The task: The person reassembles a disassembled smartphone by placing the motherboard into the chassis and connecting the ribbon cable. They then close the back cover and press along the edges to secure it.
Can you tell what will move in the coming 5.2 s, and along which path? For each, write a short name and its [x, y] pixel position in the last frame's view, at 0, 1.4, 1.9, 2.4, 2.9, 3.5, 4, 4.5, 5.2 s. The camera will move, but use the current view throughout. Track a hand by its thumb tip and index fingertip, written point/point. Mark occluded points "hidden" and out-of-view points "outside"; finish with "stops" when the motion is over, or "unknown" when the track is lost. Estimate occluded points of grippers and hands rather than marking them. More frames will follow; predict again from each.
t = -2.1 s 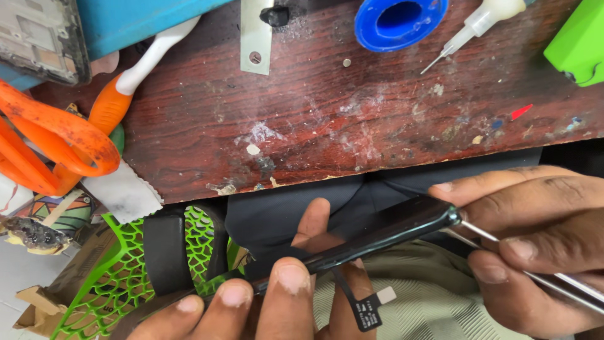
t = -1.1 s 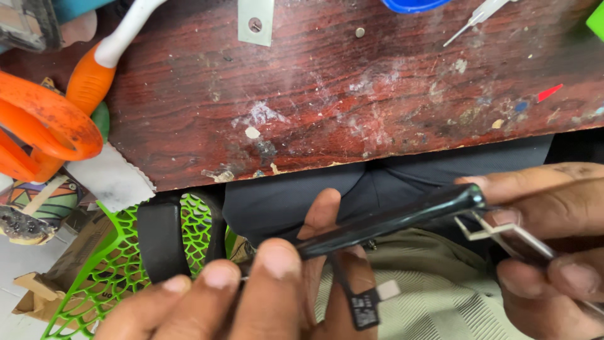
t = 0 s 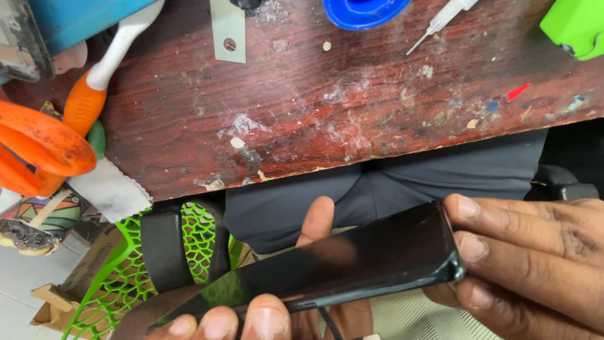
opened smartphone chassis: [321, 272] [323, 273] [304, 182] [305, 139] [308, 124] [303, 121] [298, 112] [296, 122] [301, 128]
left hand: [277, 239]/[252, 293] [285, 243]/[273, 297] [314, 214]/[326, 199] [326, 165]/[345, 148] [336, 157]/[349, 140] [328, 153]/[342, 134] [335, 163]/[326, 135] [364, 183]/[315, 145] [377, 192]/[329, 131]
right hand: [472, 288]/[467, 269] [464, 283]/[463, 267] [560, 203]/outside outside unknown

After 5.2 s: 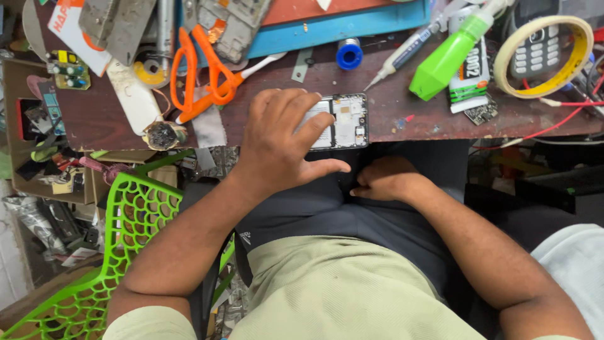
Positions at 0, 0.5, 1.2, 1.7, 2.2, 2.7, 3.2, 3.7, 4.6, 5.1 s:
green phone motherboard with cameras: hidden hidden hidden hidden hidden [426, 23] [392, 153] [381, 172] [374, 222] [377, 223]
left hand: [346, 171]/[326, 119] [334, 153]/[335, 147] [333, 151]/[331, 149] [332, 153]/[330, 152] [331, 152]/[330, 151] [330, 143]/[328, 137] [381, 215]/[371, 157] [375, 196]/[367, 157] [371, 246]/[364, 191] [370, 243]/[369, 202]
right hand: [352, 197]/[368, 192] [375, 199]/[374, 190] unknown

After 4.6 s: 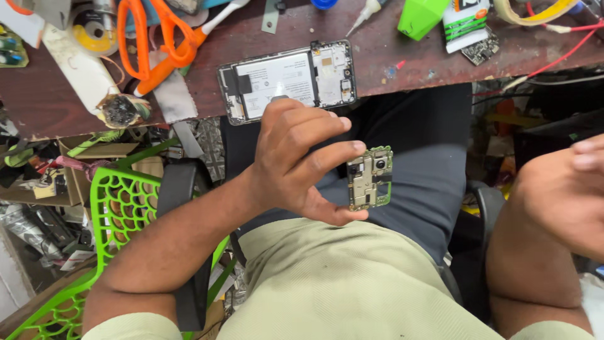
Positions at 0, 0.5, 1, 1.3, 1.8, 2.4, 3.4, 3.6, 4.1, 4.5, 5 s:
opened smartphone chassis: [287, 82] [287, 82] [287, 82] [287, 82] [287, 82] [287, 82] [290, 80] [290, 82] [300, 84] [293, 87] [288, 84]
green phone motherboard with cameras: [370, 178] [373, 179] [388, 183] [388, 180] [370, 196] [364, 174] [402, 92] [375, 76] [348, 77] [362, 71] [380, 50]
left hand: [369, 205]/[357, 144] [368, 202]/[363, 156] [358, 188]/[371, 178] [366, 187]/[375, 179] [360, 214]/[372, 172] [358, 205]/[354, 140] [330, 128]/[299, 32] [323, 122]/[293, 31] [317, 122]/[292, 43] [311, 121]/[294, 40] [318, 138]/[290, 94]
right hand: [587, 156]/outside [564, 148]/[537, 136] [401, 186]/[400, 170] [400, 185]/[398, 173] [398, 175]/[382, 137] [379, 204]/[416, 127] [405, 128]/[471, 52] [388, 111]/[427, 33] [368, 110]/[389, 33] [378, 110]/[411, 25] [388, 97]/[435, 20]

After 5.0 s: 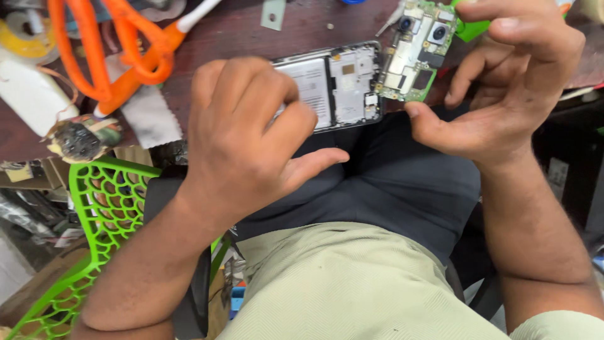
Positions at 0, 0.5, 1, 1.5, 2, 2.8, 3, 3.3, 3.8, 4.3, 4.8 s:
green phone motherboard with cameras: [416, 52] [410, 65] [409, 66] [366, 93] [367, 83] [365, 83] stops
left hand: [335, 166]/[304, 119] [340, 142]/[334, 114] [341, 135]/[338, 122] [337, 139]/[323, 129] stops
right hand: [417, 105]/[503, 25] [411, 123]/[498, 32] [411, 126]/[493, 36] [379, 126]/[415, 68] [383, 119]/[422, 51] [383, 118]/[407, 37] [386, 118]/[410, 26] [389, 110]/[416, 13] [391, 109]/[418, 7] [388, 112]/[418, 5] [397, 95]/[424, 9]

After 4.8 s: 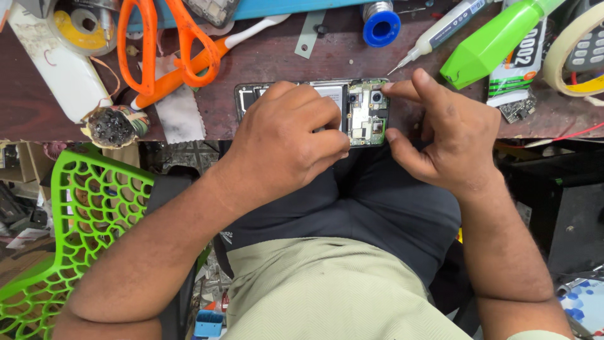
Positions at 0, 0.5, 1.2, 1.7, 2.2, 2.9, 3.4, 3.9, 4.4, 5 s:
left hand: [344, 155]/[334, 147] [345, 157]/[334, 149] [346, 140]/[360, 130] [351, 139]/[357, 127] [341, 134]/[348, 122] [344, 131]/[348, 118] [349, 128]/[345, 124] [340, 147]/[347, 118] [342, 151]/[349, 90] [342, 154]/[349, 91]
right hand: [393, 127]/[425, 60] [401, 125]/[444, 51] [413, 114]/[466, 44] [401, 127]/[457, 48] [390, 135]/[444, 47] [372, 130]/[403, 62] [366, 132]/[371, 77] [382, 129]/[404, 72] [368, 128]/[372, 73] [412, 126]/[447, 61]

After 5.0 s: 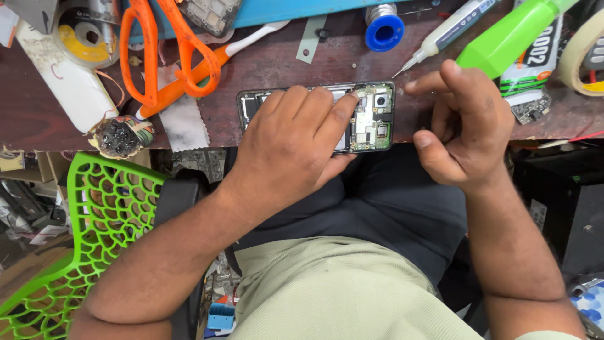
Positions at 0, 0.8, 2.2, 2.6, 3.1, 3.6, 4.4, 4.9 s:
left hand: [348, 158]/[354, 96] [342, 158]/[369, 124] [348, 158]/[371, 118] [347, 157]/[369, 117] [351, 147]/[369, 114] [348, 158]/[367, 116] [339, 161]/[346, 129] [338, 144]/[344, 130]
right hand: [419, 128]/[456, 63] outside [393, 130]/[389, 116] [399, 128]/[392, 115] [387, 133]/[386, 119] [390, 132]/[388, 119] [397, 122]/[398, 105] [391, 128]/[394, 107]

